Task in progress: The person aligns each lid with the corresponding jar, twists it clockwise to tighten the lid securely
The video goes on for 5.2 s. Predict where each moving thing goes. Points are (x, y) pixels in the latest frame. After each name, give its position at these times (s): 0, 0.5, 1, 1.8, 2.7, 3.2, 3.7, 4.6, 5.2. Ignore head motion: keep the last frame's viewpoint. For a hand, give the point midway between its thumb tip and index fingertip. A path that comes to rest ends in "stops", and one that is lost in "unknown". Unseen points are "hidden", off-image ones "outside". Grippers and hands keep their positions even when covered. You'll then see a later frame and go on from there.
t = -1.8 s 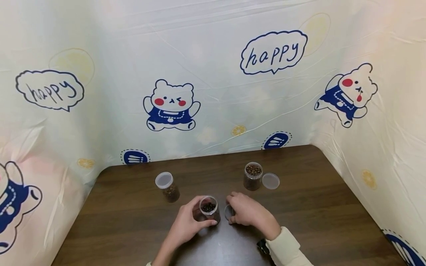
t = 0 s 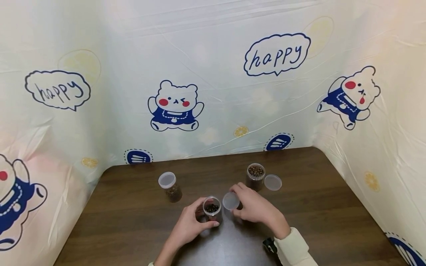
small translucent round lid: (231, 201) (232, 197) (221, 198) (212, 203) stops
right hand: (225, 202) (222, 199) (210, 202) (203, 207) stops

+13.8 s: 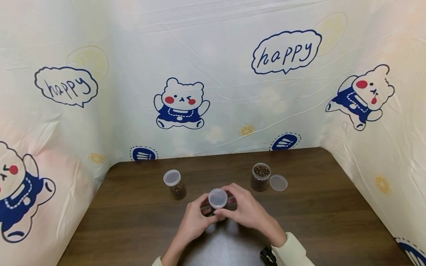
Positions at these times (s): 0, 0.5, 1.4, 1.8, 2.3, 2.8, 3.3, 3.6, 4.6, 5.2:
narrow clear jar of dark beans: (218, 208) (221, 195) (223, 180) stops
small translucent round lid: (218, 197) (221, 185) (223, 171) stops
left hand: (215, 206) (219, 194) (220, 180) (218, 178) (218, 179) (219, 180) (217, 180) (216, 175) (233, 168) (250, 172)
right hand: (210, 203) (214, 190) (218, 175) (217, 174) (217, 175) (218, 175) (218, 176) (221, 174) (245, 164) (263, 168)

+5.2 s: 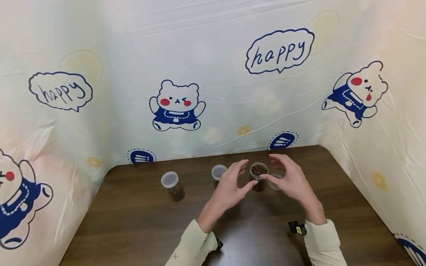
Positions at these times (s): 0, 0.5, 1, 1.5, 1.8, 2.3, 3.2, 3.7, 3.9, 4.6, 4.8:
wide clear jar of brown beans: (258, 176) (258, 176) (258, 176) (258, 176) (258, 176) (258, 176) (258, 175) (257, 177) (256, 182) (235, 200) (228, 205)
wide translucent round lid: (275, 182) (275, 182) (277, 182) (276, 181) (276, 180) (275, 180) (275, 180) (274, 180) (273, 181) (257, 197) (254, 201)
left hand: (247, 172) (251, 171) (253, 173) (255, 173) (256, 173) (256, 173) (256, 173) (256, 175) (256, 180) (235, 199) (229, 203)
right hand: (260, 167) (268, 172) (269, 179) (269, 180) (268, 181) (268, 182) (269, 181) (266, 182) (264, 183) (250, 199) (247, 204)

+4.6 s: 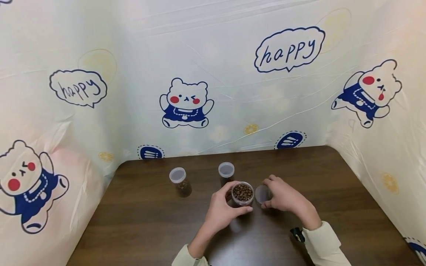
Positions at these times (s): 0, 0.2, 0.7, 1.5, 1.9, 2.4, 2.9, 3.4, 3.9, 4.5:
wide clear jar of brown beans: (241, 197) (234, 201) (228, 205) stops
wide translucent round lid: (264, 194) (260, 199) (255, 205) (254, 205) (255, 206) (251, 198) (252, 193) (248, 191) (242, 191) (230, 199)
left hand: (242, 195) (235, 199) (228, 203) stops
right hand: (256, 197) (253, 201) (249, 208) (248, 207) (250, 209) (246, 199) (244, 194) (239, 193) (233, 193) (222, 199)

